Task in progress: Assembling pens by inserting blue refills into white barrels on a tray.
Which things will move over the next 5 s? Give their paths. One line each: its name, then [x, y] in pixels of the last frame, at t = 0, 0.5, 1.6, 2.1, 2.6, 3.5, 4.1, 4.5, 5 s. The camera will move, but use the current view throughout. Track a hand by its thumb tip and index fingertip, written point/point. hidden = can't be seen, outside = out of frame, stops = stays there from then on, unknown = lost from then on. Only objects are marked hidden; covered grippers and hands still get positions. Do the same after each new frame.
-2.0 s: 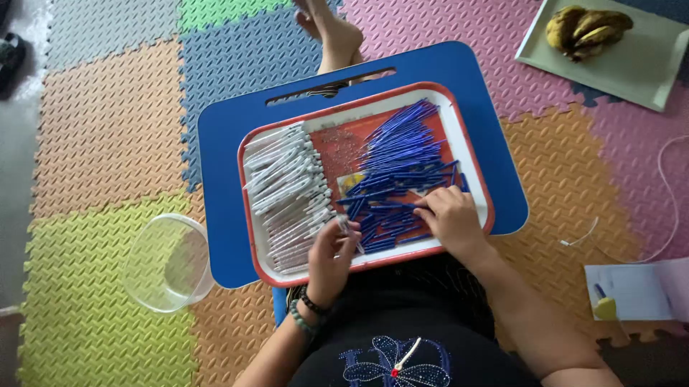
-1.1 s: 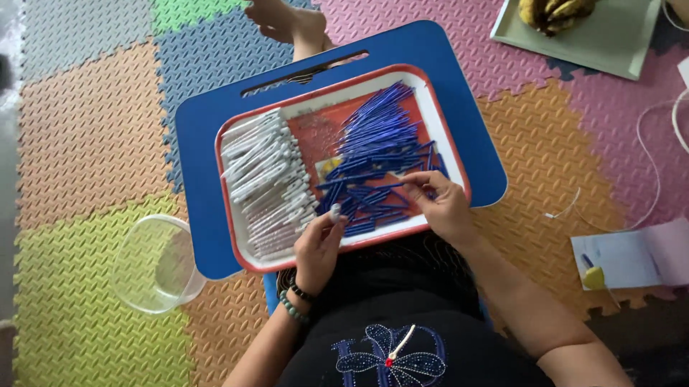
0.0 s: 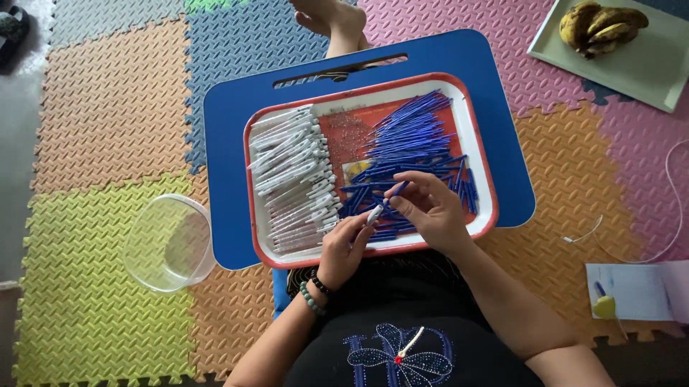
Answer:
blue lap desk: [367, 151] [367, 151] [367, 151] [367, 151] [366, 153] [372, 172] stops
red and white tray of pen parts: [369, 170] [369, 170] [369, 170] [369, 170] [370, 173] [371, 194] stops
white pen barrel: [370, 220] [372, 216] [374, 210] [274, 233] [178, 255] stops
left hand: [370, 228]/[374, 212] [372, 223]/[376, 207] [371, 223]/[371, 209] [211, 202]/[200, 195] [222, 200]/[210, 187] [258, 219]/[267, 214] [324, 245]/[321, 233] [323, 239]/[317, 228] [337, 222]/[328, 196]
right hand: [389, 201]/[393, 176] [387, 191]/[380, 176] [388, 182]/[382, 185] [535, 116]/[542, 102] [494, 165]/[519, 139] [400, 166]/[398, 158] [351, 185]/[355, 188] [353, 188]/[358, 190] [351, 192]/[351, 186]

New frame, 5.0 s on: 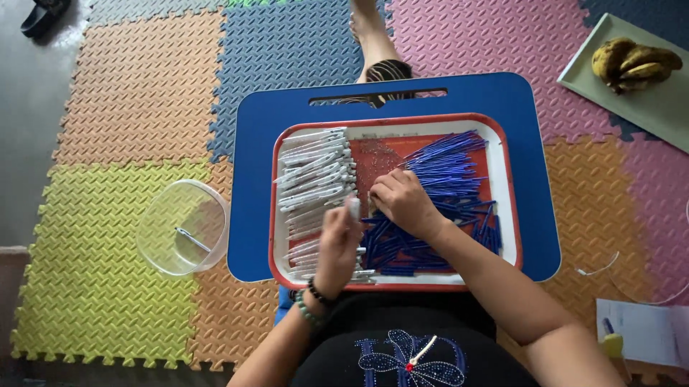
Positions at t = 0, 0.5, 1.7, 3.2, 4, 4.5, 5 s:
white pen barrel: [353, 212] [368, 214] [373, 214] [376, 222] [379, 212] [382, 221] [397, 230]
thin blue ink refill: hidden hidden hidden [427, 179] [433, 189] [427, 198] [408, 213]
left hand: [358, 225]/[352, 198] [367, 227]/[367, 211] [373, 225]/[373, 209] [378, 228]/[381, 215] [381, 219]/[381, 202] [383, 229]/[385, 206] [394, 241]/[399, 217]
right hand: [372, 198]/[373, 191] [373, 191]/[377, 189] [397, 182]/[392, 155] [439, 178]/[442, 173] [462, 173]/[465, 175] [454, 185]/[460, 185] [428, 196]/[418, 184]

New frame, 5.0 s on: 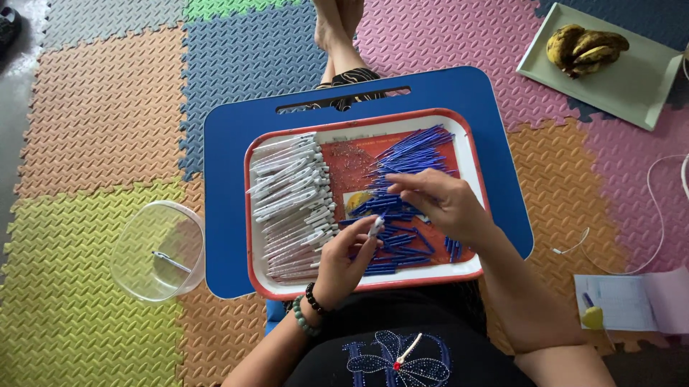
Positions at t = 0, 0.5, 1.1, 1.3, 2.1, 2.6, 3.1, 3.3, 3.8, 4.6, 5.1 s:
white pen barrel: [374, 230] [368, 229] [351, 215] [353, 215] [360, 221] [368, 228] [365, 226] [368, 224] [368, 223] [367, 228] [236, 210]
short blue pen plunger: hidden [419, 199] [402, 198] [398, 201] [395, 194] [384, 201] [381, 202] [381, 201] [384, 197] hidden hidden
left hand: [372, 241]/[375, 217] [370, 241]/[367, 214] [348, 210]/[335, 183] [352, 211]/[328, 174] [363, 221]/[349, 186] [370, 237]/[374, 205] [368, 236]/[372, 215] [368, 235]/[372, 213] [362, 240]/[368, 228] [358, 246]/[368, 238] [239, 229]/[243, 215]
right hand: [398, 194]/[387, 183] [424, 199]/[425, 196] [409, 188]/[413, 184] [405, 181]/[409, 183] [408, 175]/[409, 166] [393, 185]/[393, 176] [386, 191]/[385, 184] [385, 195]/[383, 190] [389, 190]/[385, 190] [384, 202]/[379, 198] [375, 191]/[373, 189]

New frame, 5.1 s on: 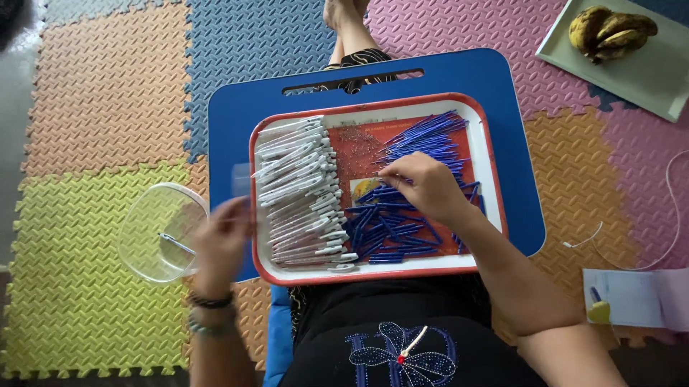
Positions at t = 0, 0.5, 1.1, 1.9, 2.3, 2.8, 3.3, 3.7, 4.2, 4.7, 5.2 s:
clear plastic tub: [165, 232] [165, 232] [165, 232] [165, 232] [165, 232] [165, 232] [165, 232] [166, 239] [187, 255] stops
white pen barrel: [241, 193] [237, 293] [237, 293] [237, 293] [237, 293] [239, 287] [178, 252] [195, 265] stops
white pen barrel: hidden hidden [321, 220] [349, 226] [375, 219] [416, 209] [422, 207] [423, 202] [392, 216] [377, 227] [359, 220]
left hand: [244, 213]/[248, 199] [287, 240]/[299, 225] [323, 224]/[325, 218] [347, 229]/[349, 223] [136, 239]/[135, 232] [260, 289]/[237, 281] [184, 253]/[187, 248] [210, 248]/[216, 253] [205, 213]/[195, 216] [376, 241]/[377, 221] [366, 240]/[360, 218]
right hand: [384, 178]/[382, 175] [372, 180]/[375, 185] [368, 185]/[365, 173] [370, 218]/[370, 208] [388, 188]/[392, 185] [432, 169]/[438, 169] [439, 167]/[439, 163] [441, 163]/[444, 161] [407, 189]/[404, 181] [400, 208]/[396, 193] [429, 196]/[430, 192]

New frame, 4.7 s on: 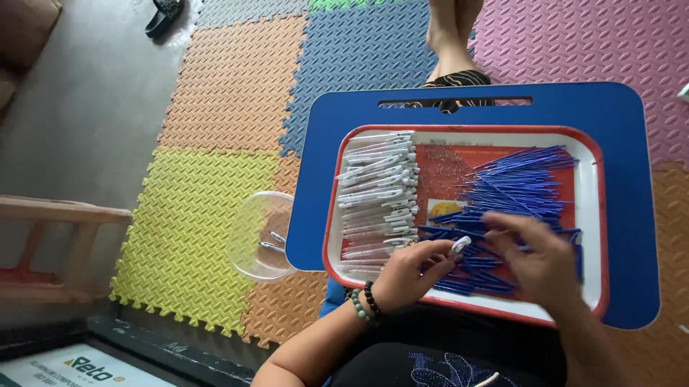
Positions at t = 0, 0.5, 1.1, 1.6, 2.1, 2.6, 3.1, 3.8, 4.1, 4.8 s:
white pen barrel: [456, 250] [437, 239] [423, 243] [427, 245] [430, 241] [442, 245] [450, 252] [441, 249] [449, 251] [449, 254]
thin blue ink refill: hidden hidden hidden hidden [497, 208] [475, 226] [463, 235] hidden hidden hidden
left hand: [453, 264]/[458, 245] [441, 261]/[439, 238] [421, 239]/[420, 223] [430, 244]/[425, 227] [432, 248]/[427, 225] [442, 259]/[443, 239] [445, 264]/[450, 247] [438, 264]/[440, 243] [443, 266]/[448, 247] [443, 264]/[449, 246]
right hand: [486, 237]/[485, 220] [517, 232]/[520, 228] [520, 230]/[518, 224] [481, 229]/[485, 222] [510, 211]/[515, 205] [505, 224]/[496, 221] [485, 212]/[472, 217] [470, 229]/[471, 225] [470, 236]/[468, 207] [471, 220]/[477, 199]

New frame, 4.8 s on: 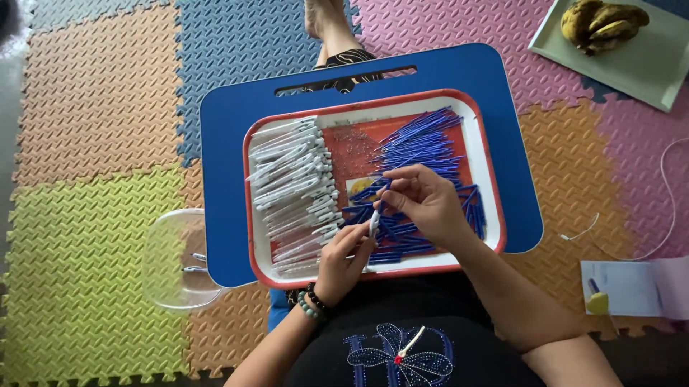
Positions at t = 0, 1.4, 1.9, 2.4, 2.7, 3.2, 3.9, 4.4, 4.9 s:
white pen barrel: [372, 229] [374, 225] [373, 224] [370, 234] [367, 232] [325, 214] hidden hidden hidden
left hand: [370, 240]/[372, 221] [370, 240]/[375, 219] [370, 241]/[373, 219] [372, 242]/[377, 227] [368, 241]/[369, 225] [326, 231]/[329, 218] [309, 244]/[316, 236] [317, 235]/[321, 228] [321, 244]/[316, 225]
right hand: [383, 193]/[384, 171] [389, 191]/[384, 179] [384, 192]/[380, 193] [382, 198]/[381, 202] [382, 195]/[382, 205] [378, 181]/[371, 173] [361, 181]/[364, 183] [369, 188]/[372, 180] [386, 199]/[389, 194]

